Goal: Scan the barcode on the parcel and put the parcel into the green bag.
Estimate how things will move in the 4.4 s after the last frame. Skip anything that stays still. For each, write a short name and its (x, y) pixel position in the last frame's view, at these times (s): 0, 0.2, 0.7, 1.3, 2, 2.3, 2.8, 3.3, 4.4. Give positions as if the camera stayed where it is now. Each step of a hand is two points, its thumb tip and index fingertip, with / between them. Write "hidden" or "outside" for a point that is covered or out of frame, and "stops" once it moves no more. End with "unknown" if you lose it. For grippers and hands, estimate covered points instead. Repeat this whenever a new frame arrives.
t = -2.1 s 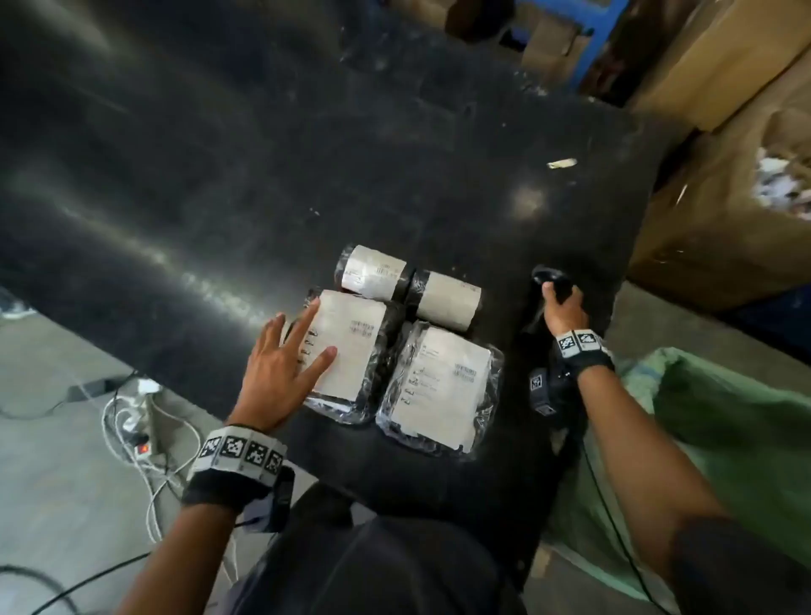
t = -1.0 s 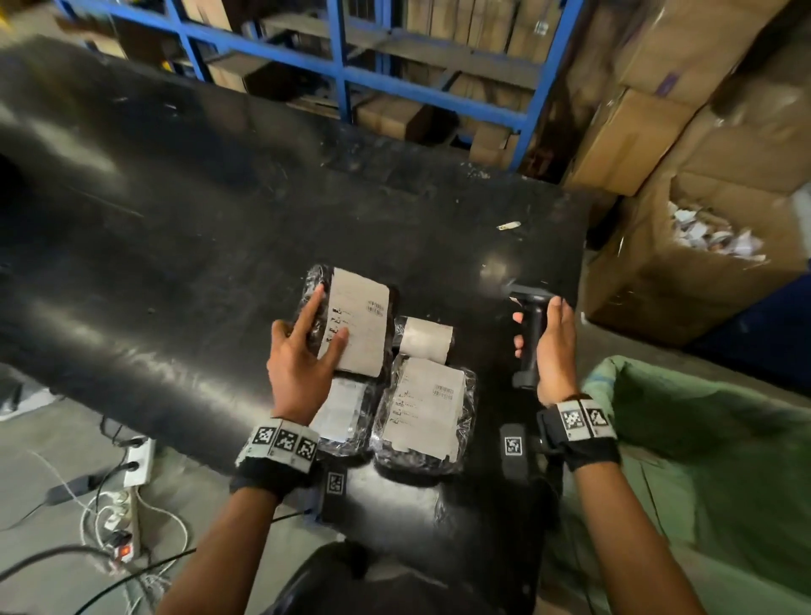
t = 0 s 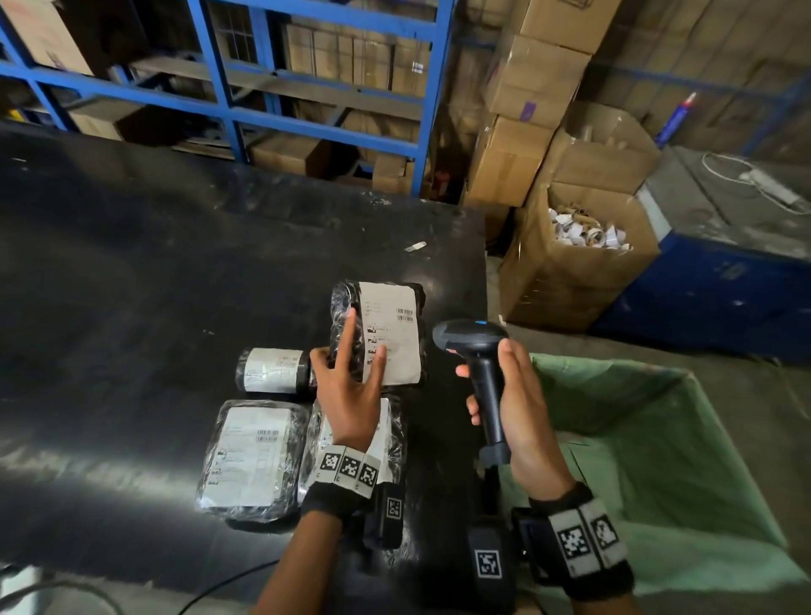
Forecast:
black handheld barcode scanner: (484, 375) (466, 423) (439, 488) (439, 488) (439, 488) (439, 488) (439, 488) (439, 488) (440, 477)
flat black-wrapped parcel with white label: (380, 334) (371, 337) (386, 352) (518, 364) (562, 434) (529, 442) (527, 450) hidden (531, 454)
left hand: (385, 349)/(350, 313) (374, 350)/(337, 317) (380, 363)/(355, 324) (496, 371)/(475, 331) (545, 480)/(525, 415) (530, 492)/(522, 416) (533, 463)/(519, 417) (381, 424)/(367, 377) (373, 466)/(347, 389)
right hand: (502, 343)/(484, 334) (478, 401)/(476, 396) (448, 447)/(469, 430) (541, 384)/(556, 356) (568, 421)/(568, 410) (538, 439)/(541, 424) (529, 444)/(533, 434) (491, 403)/(489, 397) (438, 455)/(448, 448)

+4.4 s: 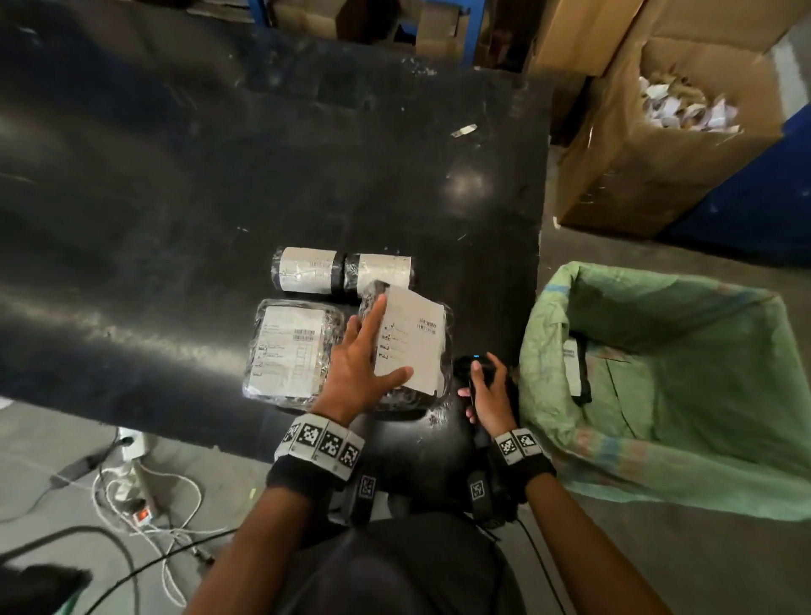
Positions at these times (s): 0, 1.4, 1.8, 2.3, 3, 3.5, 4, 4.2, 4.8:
black handheld barcode scanner: (474, 384) (521, 331) (483, 372) (469, 379) stops
flat black-wrapped parcel with white label: (408, 340) (412, 288) (397, 305) (427, 300) (614, 323) (637, 365) (606, 377) (602, 384) (623, 372)
left hand: (406, 373)/(379, 296) (402, 304)/(368, 260) (387, 321)/(352, 279) (420, 314)/(388, 264) (586, 319)/(568, 274) (578, 357)/(566, 313) (571, 356)/(567, 308) (567, 361)/(566, 312) (567, 347)/(564, 309)
right hand: (474, 364)/(484, 357) (556, 292)/(532, 264) (495, 346)/(492, 342) (497, 325)/(509, 291) (674, 337)/(701, 297) (673, 350)/(679, 328) (639, 381)/(643, 352) (629, 384)/(641, 356) (611, 310)/(610, 297)

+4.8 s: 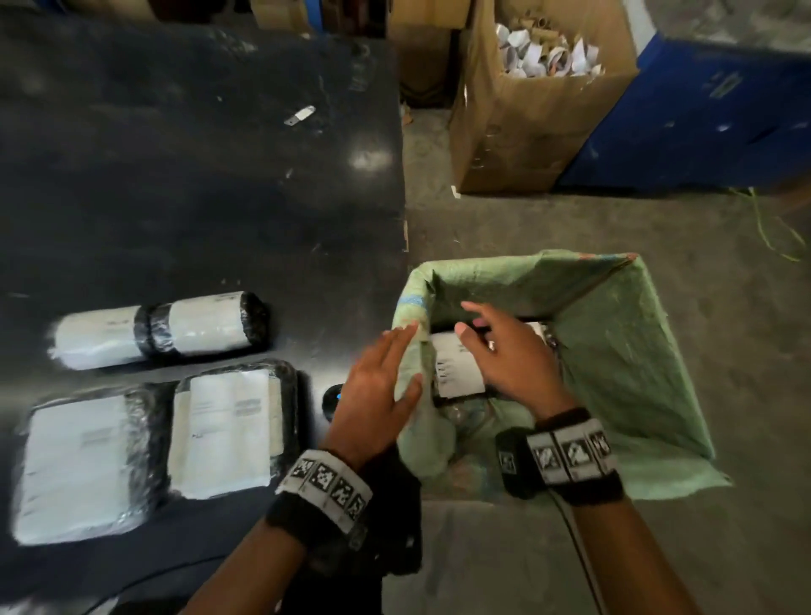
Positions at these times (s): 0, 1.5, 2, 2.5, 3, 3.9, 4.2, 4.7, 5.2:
black handheld barcode scanner: (333, 406) (326, 420) (248, 442) (265, 458) (340, 424) (333, 424) stops
flat black-wrapped parcel with white label: (86, 465) (44, 466) (82, 407) (86, 406) (81, 430) (258, 393) (445, 373) (495, 357) (451, 358)
left hand: (419, 379)/(412, 330) (1, 496)/outside (70, 443)/outside (83, 435)/outside (77, 457)/outside (242, 403)/(190, 349) (391, 389)/(365, 325) (441, 389)/(416, 340) (445, 387)/(421, 336)
right hand: (459, 325)/(462, 303) (303, 401)/(309, 371) (194, 452)/(178, 383) (199, 482)/(193, 395) (321, 405)/(333, 389) (309, 406)/(324, 349) (486, 380)/(499, 324) (505, 343)/(506, 317) (464, 369)/(477, 336)

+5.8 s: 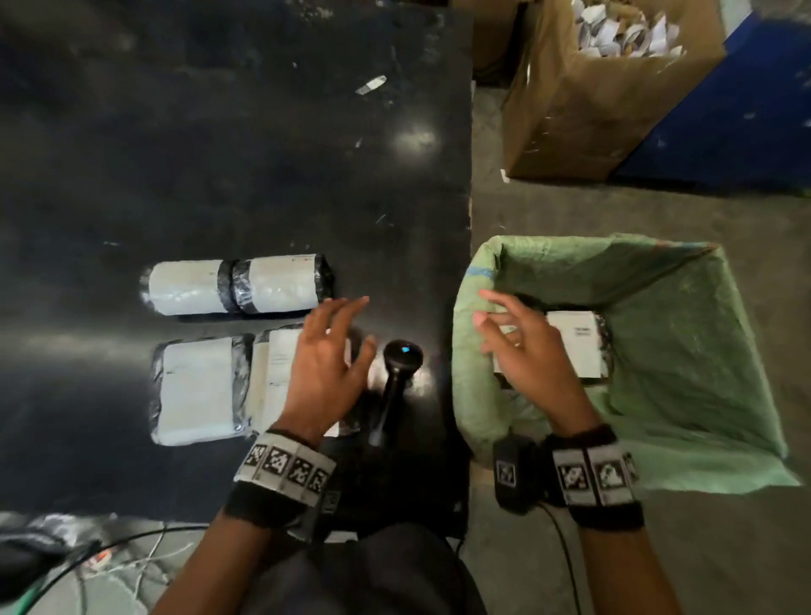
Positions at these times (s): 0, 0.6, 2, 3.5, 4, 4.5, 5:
black handheld barcode scanner: (395, 384) (393, 382) (400, 357) (385, 378) (379, 383) stops
flat black-wrapped parcel with white and tan labels: (286, 380) (306, 384) (299, 337) (271, 356) (336, 341) (540, 335) (616, 336)
left hand: (370, 337)/(364, 300) (299, 423)/(255, 363) (287, 355)/(245, 318) (257, 375)/(209, 337) (316, 359)/(282, 308) (501, 342)/(482, 289) (524, 348)/(497, 303)
right hand: (477, 315)/(475, 291) (380, 369)/(409, 340) (406, 320)/(393, 289) (382, 361)/(394, 342) (378, 356)/(390, 306) (578, 348)/(595, 300) (635, 322)/(640, 300)

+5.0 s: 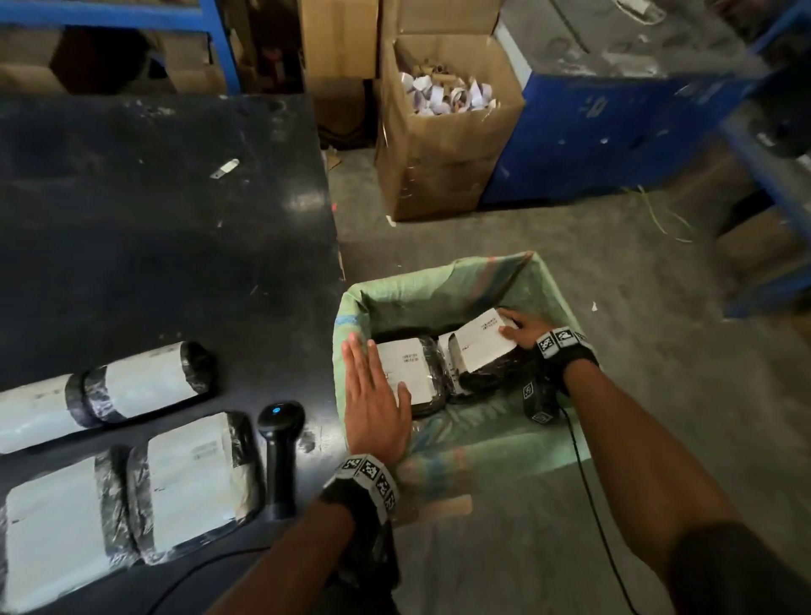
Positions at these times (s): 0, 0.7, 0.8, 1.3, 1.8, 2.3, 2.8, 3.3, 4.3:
black handheld barcode scanner: (280, 450) (280, 450) (280, 450) (280, 450) (286, 448) (284, 444) (293, 443) (186, 430) (278, 449)
flat black-wrapped parcel with white and tan labels: (488, 345) (471, 351) (470, 351) (471, 359) stops
flat black-wrapped parcel with plain white label: (63, 533) (63, 533) (63, 533) (63, 533) (63, 533) (78, 518) (51, 532) (12, 472) (53, 478)
left hand: (398, 380)/(368, 344) (408, 385)/(381, 346) (409, 386)/(382, 346) (235, 410)/(223, 373) (71, 554)/(3, 526) (73, 556)/(3, 528) (29, 557)/outside outside (41, 507)/outside
right hand: (498, 329)/(499, 308) (480, 372)/(478, 336) (478, 366)/(478, 334) (327, 377)/(331, 349) (271, 447)/(296, 403) (263, 429)/(291, 400) (269, 410)/(282, 401) (157, 394)/(150, 377) (250, 426)/(268, 412)

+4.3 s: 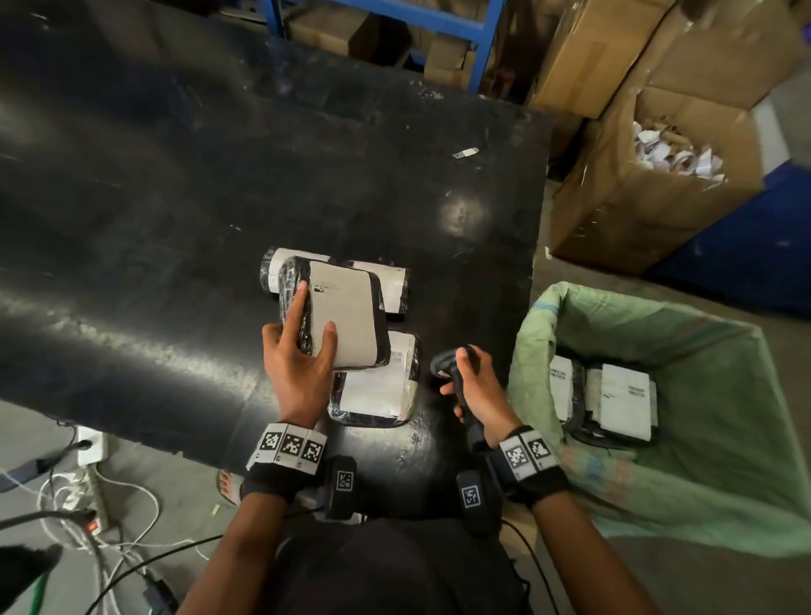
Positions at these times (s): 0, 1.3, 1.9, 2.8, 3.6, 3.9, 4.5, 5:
black handheld barcode scanner: (459, 380) hidden (456, 383) (456, 383) (450, 385) (456, 385) (469, 383) (493, 356)
flat black-wrapped parcel with plain white label: (337, 313) (564, 334) (596, 365) (570, 378) stops
flat black-wrapped parcel with white and tan labels: (378, 380) (378, 380) (378, 380) (378, 380) (378, 380) (382, 373) (390, 362) (399, 346)
left hand: (330, 327)/(298, 287) (535, 333)/(525, 291) (566, 386)/(555, 342) (438, 338)/(433, 307) (376, 410)/(349, 352) (377, 411)/(354, 352) (383, 373)/(363, 343) (388, 351)/(368, 316)
right hand: (459, 349)/(463, 348) (601, 353)/(620, 318) (619, 358)/(622, 338) (574, 322)/(572, 307) (447, 369)/(470, 348) (453, 370)/(473, 352) (475, 356)/(480, 350) (516, 316)/(503, 307)

